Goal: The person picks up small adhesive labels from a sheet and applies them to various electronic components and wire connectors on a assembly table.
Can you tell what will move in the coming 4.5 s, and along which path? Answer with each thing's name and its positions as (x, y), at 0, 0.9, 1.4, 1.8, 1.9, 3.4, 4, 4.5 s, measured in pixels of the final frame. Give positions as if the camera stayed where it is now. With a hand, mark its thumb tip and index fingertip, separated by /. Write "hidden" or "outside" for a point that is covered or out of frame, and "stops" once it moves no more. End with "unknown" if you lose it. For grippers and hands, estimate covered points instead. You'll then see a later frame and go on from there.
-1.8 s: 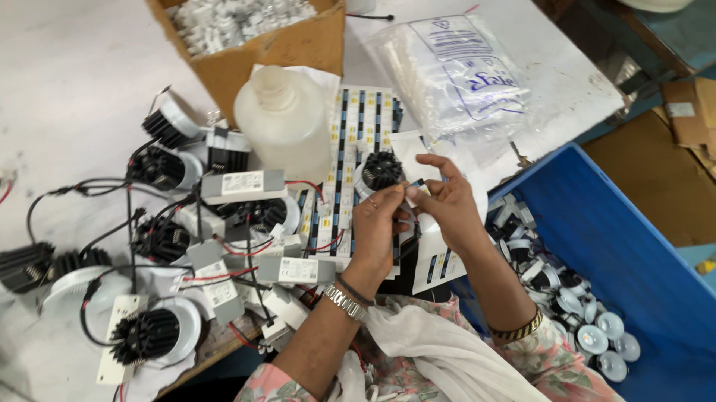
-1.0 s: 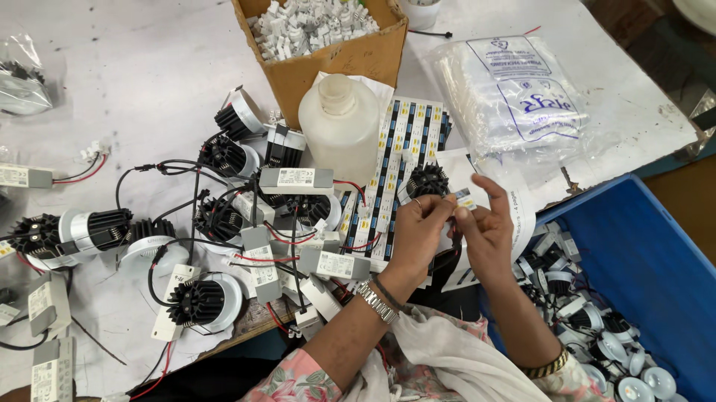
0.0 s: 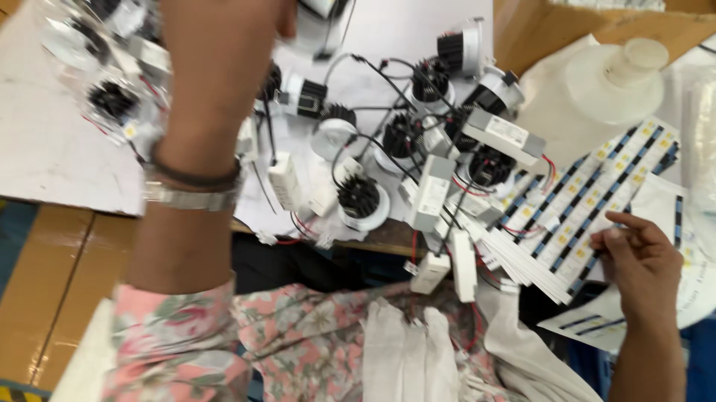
white downlight with black heatsink: (517, 92) (318, 53) stops
white downlight with black heatsink: (361, 201) (361, 201) (361, 201) (361, 201) (361, 201) (361, 201) (364, 202) (349, 219)
right hand: (610, 233)/(609, 221) (542, 232)/(542, 220) (516, 242)/(512, 234) (502, 250)/(502, 237) (497, 252)/(500, 236) (479, 226)/(483, 205) (407, 260)/(402, 245) (392, 242)/(382, 223)

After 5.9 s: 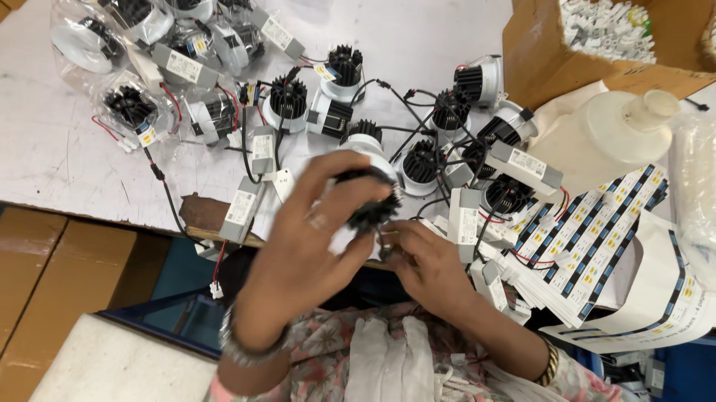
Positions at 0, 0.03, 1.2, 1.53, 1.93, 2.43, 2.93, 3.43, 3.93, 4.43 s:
white downlight with black heatsink: (369, 202) (375, 203) (399, 200) stops
mostly peeled white label sheet: (660, 288) (660, 288) (660, 288) (617, 284) (660, 321) (606, 241) (607, 220) (616, 222) (607, 215) (605, 223)
small black, white and yellow label: hidden hidden hidden hidden hidden (596, 293) (590, 283) (584, 274) (627, 286) (569, 300)
left hand: (366, 235)/(374, 191) (372, 234)/(385, 190) (412, 294)/(408, 280) (566, 354)/(572, 337) (626, 350)/(643, 308) (580, 269)/(591, 228) (599, 266)/(633, 239) (589, 261)/(616, 245) (575, 214)/(587, 211) (511, 249)/(510, 232)
right hand: (390, 255)/(385, 237) (393, 258)/(387, 241) outside (681, 318)/outside outside (582, 283)/(601, 256) (591, 272)/(605, 259) (588, 273)/(607, 259) (639, 292)/(659, 299) (605, 303)/(618, 309)

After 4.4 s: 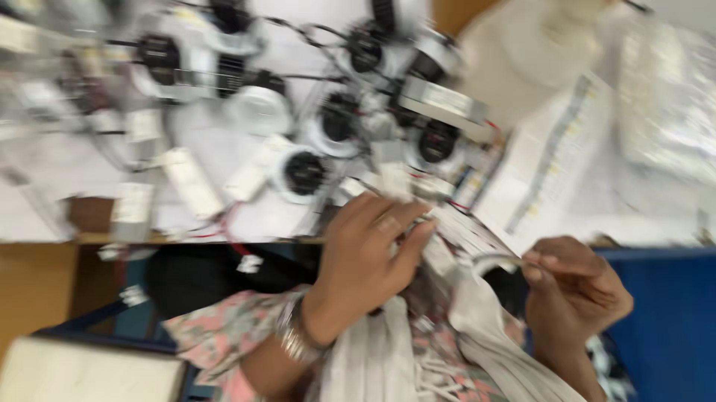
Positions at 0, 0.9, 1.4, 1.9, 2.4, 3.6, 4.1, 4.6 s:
white downlight with black heatsink: (301, 173) (301, 173) (301, 173) (301, 173) (293, 180) (273, 207) stops
small black, white and yellow label: (498, 261) (383, 242) (383, 241) (358, 242) (374, 272) (314, 242) (305, 237) (305, 237)
left hand: (422, 223)/(419, 205) (326, 243)/(346, 226) (326, 237)/(328, 227) (348, 250)/(363, 241) (324, 218)/(335, 218) (318, 251)/(315, 232) stops
right hand: (532, 261)/(545, 265) (398, 238)/(401, 232) (397, 236)/(401, 231) (381, 235)/(390, 225) (395, 258)/(406, 250) (327, 226)/(333, 212) stops

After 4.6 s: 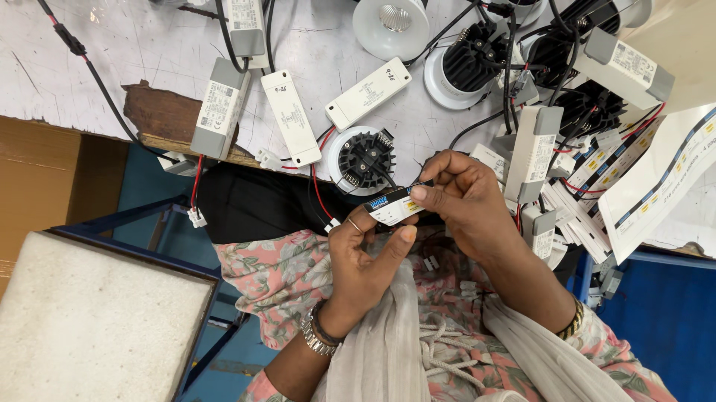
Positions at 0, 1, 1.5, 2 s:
left hand: (410, 230)/(406, 206) (397, 210)/(402, 197) (395, 215)/(403, 199) (399, 210)/(408, 205)

